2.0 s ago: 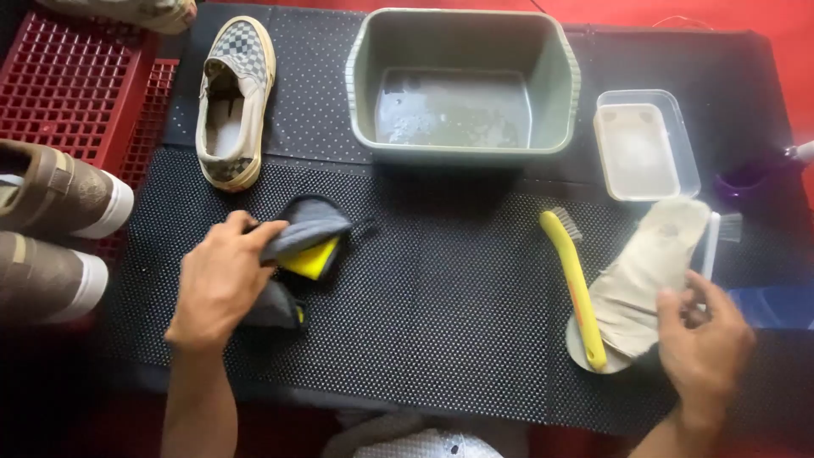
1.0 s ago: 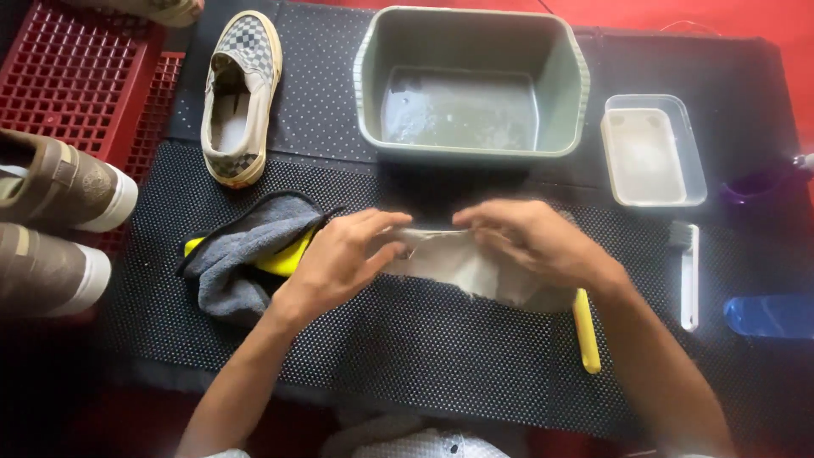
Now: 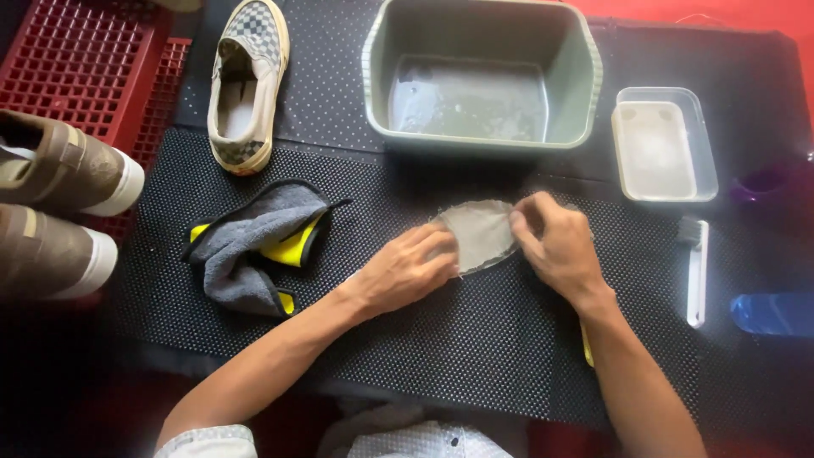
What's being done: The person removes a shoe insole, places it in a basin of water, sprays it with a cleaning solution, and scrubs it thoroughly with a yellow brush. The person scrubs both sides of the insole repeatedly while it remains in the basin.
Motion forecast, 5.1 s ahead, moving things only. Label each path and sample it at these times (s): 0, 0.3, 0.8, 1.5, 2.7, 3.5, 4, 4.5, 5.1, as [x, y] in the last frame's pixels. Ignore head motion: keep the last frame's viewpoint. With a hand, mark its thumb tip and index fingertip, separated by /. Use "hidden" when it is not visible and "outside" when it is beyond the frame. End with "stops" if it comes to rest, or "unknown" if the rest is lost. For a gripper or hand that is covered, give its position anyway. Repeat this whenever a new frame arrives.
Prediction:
off-white shoe insole: [458, 244] [466, 245] [466, 245] [449, 254] [462, 242] [465, 241] [465, 243] [468, 243] [474, 241]
yellow scrub brush: [586, 341] [586, 341] [586, 341] [586, 341] [586, 341] [586, 341] [586, 341] [585, 285] [628, 272]
left hand: [455, 264]/[451, 260] [456, 266]/[462, 257] [455, 267]/[461, 258] [434, 244]/[446, 233] [425, 246]/[426, 241] [452, 287]/[447, 267] [446, 285]/[444, 280] [447, 282]/[444, 279] [465, 290]/[454, 260]
right hand: [516, 214]/[518, 214] [518, 220]/[517, 214] [531, 222]/[519, 199] [491, 243]/[489, 221] [544, 212]/[550, 206] [545, 201]/[553, 202] [531, 221]/[533, 218] [548, 213]/[557, 197] [615, 267]/[629, 245]

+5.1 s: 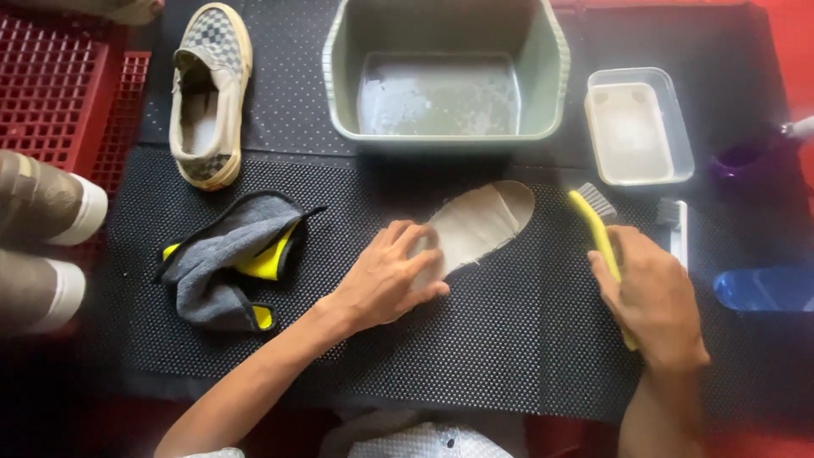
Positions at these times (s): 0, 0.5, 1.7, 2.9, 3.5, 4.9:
off-white shoe insole: [454, 239] [454, 245] [471, 175] [454, 228] [456, 224] [455, 217]
yellow scrub brush: [608, 262] [613, 267] [610, 278] stops
green plastic basin: [445, 71] [445, 71] [462, 197] [457, 208] stops
left hand: [447, 290]/[435, 260] [441, 277]/[437, 216] [448, 218]/[443, 176] [428, 277]/[422, 272] [434, 259]/[434, 269] [429, 269]/[427, 268]
right hand: [596, 257]/[610, 233] [587, 241]/[608, 204] [565, 273]/[551, 243] [511, 203]/[505, 206] [498, 203]/[496, 187] [788, 226]/[797, 219]

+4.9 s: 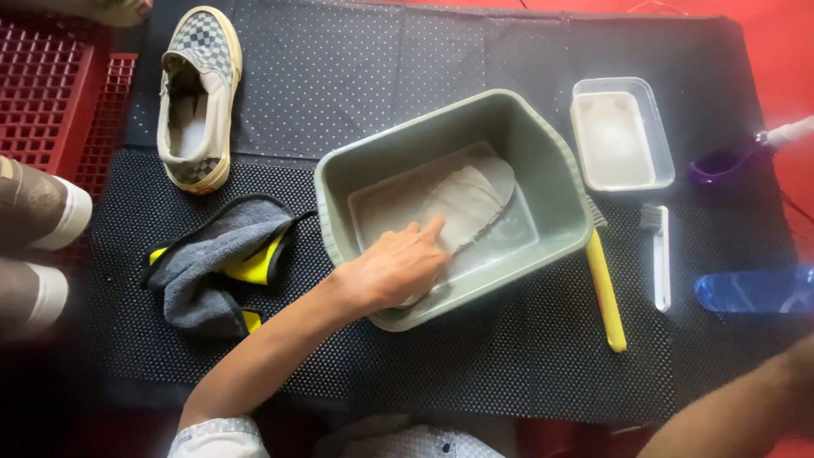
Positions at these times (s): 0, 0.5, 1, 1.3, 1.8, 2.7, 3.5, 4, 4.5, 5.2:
yellow scrub brush: [602, 276] [602, 276] [602, 276] [602, 276] [602, 276] [602, 276] [602, 276] [602, 276] [602, 276] [670, 179]
blue spray bottle: [763, 290] [757, 291] [691, 300] [611, 291] [602, 286] [598, 282] [739, 288] [789, 286] [769, 289] [769, 289]
left hand: [427, 271]/[425, 270] [419, 268]/[436, 251] [409, 252]/[433, 234] [411, 243]/[428, 233] [409, 247]/[428, 239] [408, 247]/[428, 235] [406, 246]/[426, 236] [412, 269]/[437, 247] [406, 265]/[437, 244] [414, 254]/[428, 241]
right hand: [765, 225]/[773, 218] [790, 260]/[778, 264] [675, 288]/[660, 250] [569, 250]/[555, 256] [563, 244]/[546, 241] [565, 246]/[553, 237] [775, 245]/[758, 253] [807, 258]/[808, 257] [710, 289]/[720, 277] [670, 202]/[682, 169]

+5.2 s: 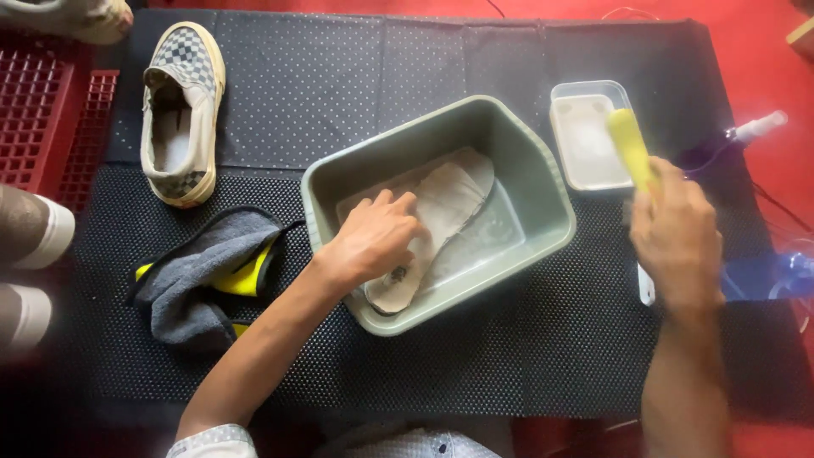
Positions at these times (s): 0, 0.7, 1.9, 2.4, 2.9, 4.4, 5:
yellow scrub brush: [644, 173] [544, 189] [488, 208] [483, 227] [482, 229] [496, 196] [489, 197]
left hand: [402, 255]/[415, 242] [407, 260]/[412, 248] [407, 266]/[406, 248] [403, 260]/[398, 249] stops
right hand: [645, 195]/[655, 163] [562, 218]/[548, 173] [497, 219]/[477, 190] [504, 221]/[484, 215] [503, 227]/[479, 216] [513, 205]/[488, 205] [499, 204]/[477, 188]

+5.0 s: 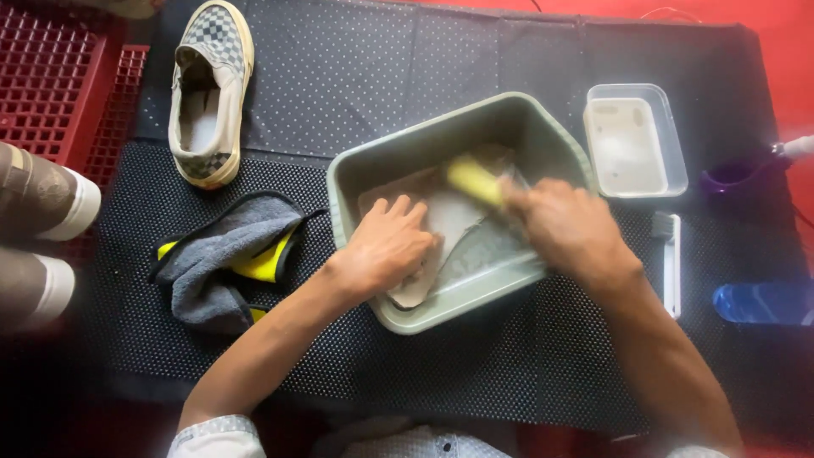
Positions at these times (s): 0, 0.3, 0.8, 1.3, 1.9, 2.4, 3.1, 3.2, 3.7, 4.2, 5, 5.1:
yellow scrub brush: [511, 201] [495, 209] [497, 212] [529, 206] [515, 219] [521, 229] [505, 234] [511, 223] [536, 197] [510, 202] [526, 190] [490, 229]
right hand: [524, 210]/[501, 192] [508, 217]/[486, 202] [511, 215]/[485, 205] [544, 215]/[516, 191] [529, 241]/[513, 220] [518, 229]/[532, 239] [519, 233]/[514, 241] [534, 229]/[517, 240] [547, 205]/[522, 202] [523, 212]/[498, 202] [538, 210]/[511, 182] [514, 228]/[486, 210]

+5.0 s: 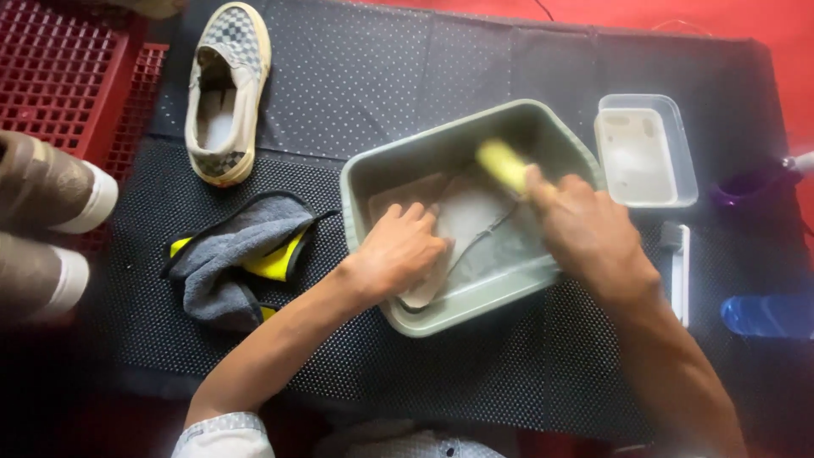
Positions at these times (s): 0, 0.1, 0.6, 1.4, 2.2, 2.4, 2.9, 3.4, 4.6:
yellow scrub brush: [537, 193] [500, 232] [513, 226] [512, 227] [519, 206] [519, 207] [506, 217] [534, 198] [541, 196]
right hand: [549, 214]/[521, 185] [524, 231]/[496, 213] [544, 234]/[509, 219] [536, 229]/[518, 240] [534, 214]/[506, 206] [539, 220]/[500, 207] [518, 218]/[489, 216] [537, 206]/[514, 196] [542, 207]/[522, 188]

